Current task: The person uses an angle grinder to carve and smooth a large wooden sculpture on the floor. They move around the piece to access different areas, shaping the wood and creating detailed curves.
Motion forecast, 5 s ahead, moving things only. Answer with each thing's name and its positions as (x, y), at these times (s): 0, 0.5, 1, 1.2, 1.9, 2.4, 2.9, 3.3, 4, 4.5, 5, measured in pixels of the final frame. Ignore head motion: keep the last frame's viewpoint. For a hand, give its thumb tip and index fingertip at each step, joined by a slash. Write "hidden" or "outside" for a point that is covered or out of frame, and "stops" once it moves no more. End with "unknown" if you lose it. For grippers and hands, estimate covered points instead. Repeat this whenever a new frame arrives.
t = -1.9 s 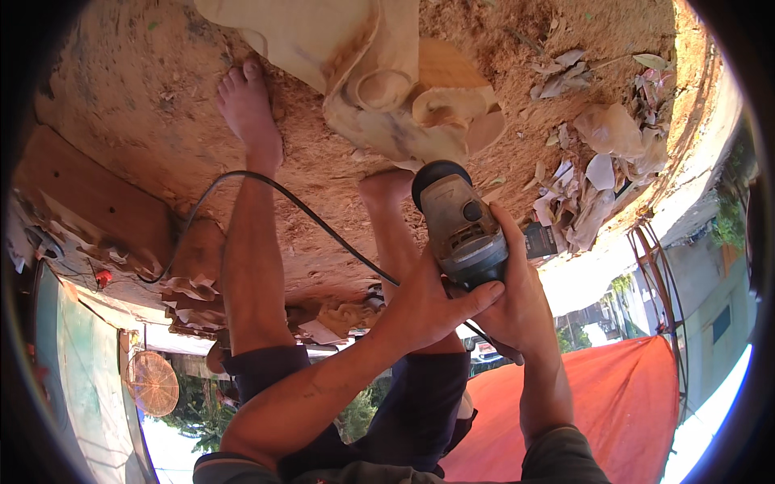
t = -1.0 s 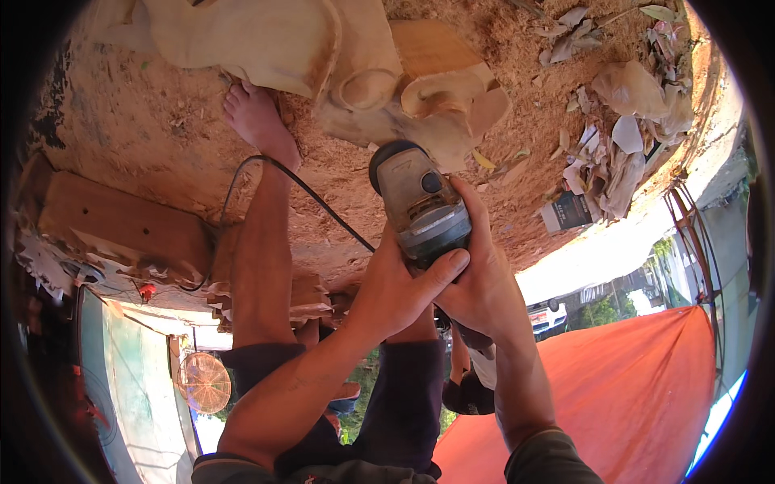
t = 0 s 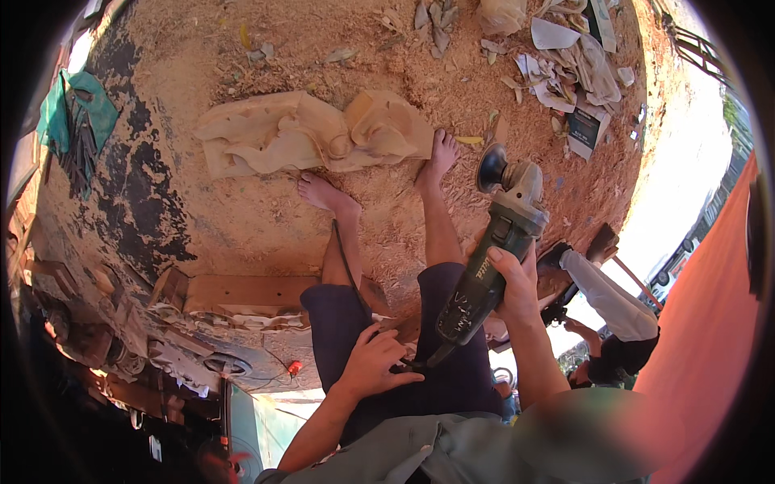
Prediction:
angle grinder: (499, 248) (484, 329) (487, 342) (498, 353) (565, 405) (579, 421) (561, 430) (578, 416) (624, 370) (629, 350) (630, 340)
black power cord: (367, 321) (276, 306) (272, 296) (269, 301) (256, 338) (254, 332) (270, 319) (282, 316) (332, 325) (347, 327) (345, 296)
left hand: (413, 367)/(403, 353) (308, 332)/(302, 329) (315, 335)/(313, 326) (316, 343)/(314, 336) (284, 394)/(273, 388) (265, 383)/(257, 378) (282, 369)/(280, 364) (298, 372)/(297, 366) (361, 381)/(356, 374) (378, 387)/(373, 380) (376, 367)/(369, 363)
right hand: (492, 251)/(496, 223) (479, 339)/(485, 299) (480, 357)/(492, 314) (497, 361)/(506, 323) (564, 410)/(591, 384) (587, 426)/(615, 404) (564, 434)/(597, 410) (582, 421)/(609, 395) (632, 375)/(653, 344) (636, 354)/(653, 326) (640, 344)/(646, 319)

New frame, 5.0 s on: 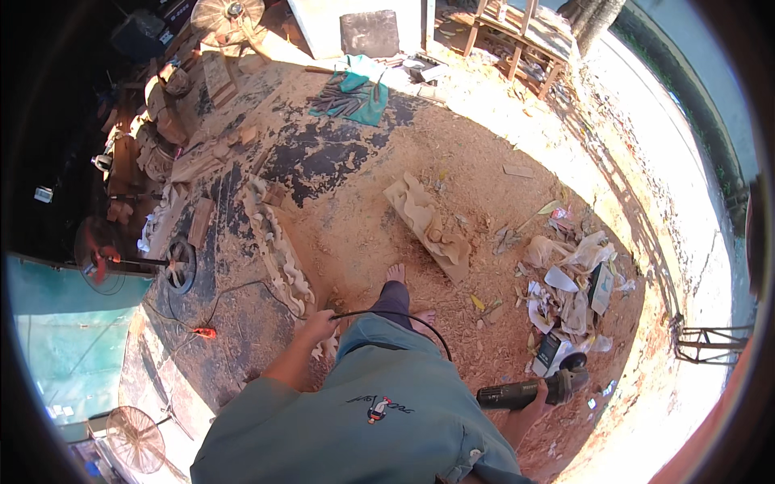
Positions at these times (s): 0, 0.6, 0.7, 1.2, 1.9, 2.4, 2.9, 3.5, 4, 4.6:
angle grinder: (533, 391) (560, 359) (565, 344) (574, 293) (576, 178) (498, 47) (452, 146) (457, 189) (464, 167) (457, 184)
black power cord: (332, 317) (380, 244) (405, 228) (494, 195) (381, 225) (405, 144) (345, 222) stops
left hand: (338, 322)/(333, 321) (391, 266)/(386, 260) (416, 260)/(409, 252) (486, 233)/(483, 219) (372, 189)/(364, 184) (426, 137)/(411, 128) (491, 301)/(489, 308) (547, 299)/(548, 300) (537, 244)/(532, 251) (545, 270)/(544, 276)
right hand: (542, 381)/(549, 380) (568, 350)/(557, 351) (572, 334)/(561, 335) (572, 282)/(565, 287) (565, 167)/(574, 169) (493, 61)/(494, 35) (477, 141)/(437, 134) (483, 177)/(440, 179) (483, 151)/(447, 162) (480, 169)/(441, 180)

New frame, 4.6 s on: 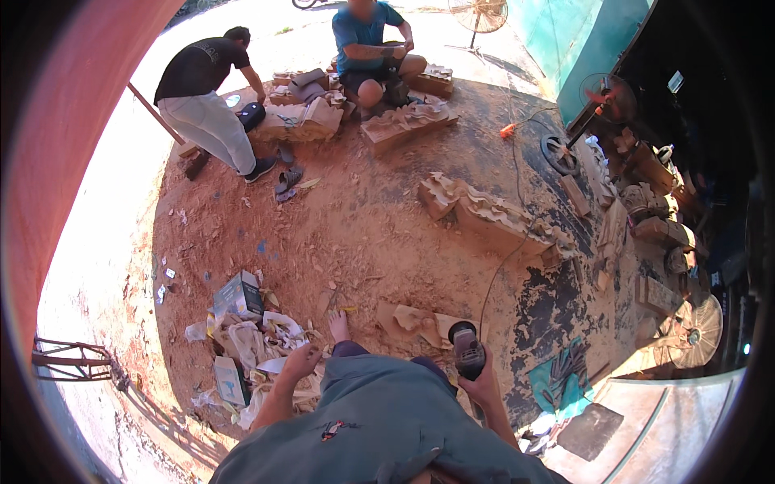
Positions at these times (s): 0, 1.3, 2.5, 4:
angle grinder: (467, 352) (417, 362) (407, 356) (400, 361)
left hand: (322, 354)/(316, 350) (398, 394)/(395, 390) (350, 326)/(345, 332) (396, 362)/(406, 370)
right hand: (458, 379)/(480, 344) (421, 380)/(427, 356) (406, 359)/(417, 343) (405, 374)/(404, 350)

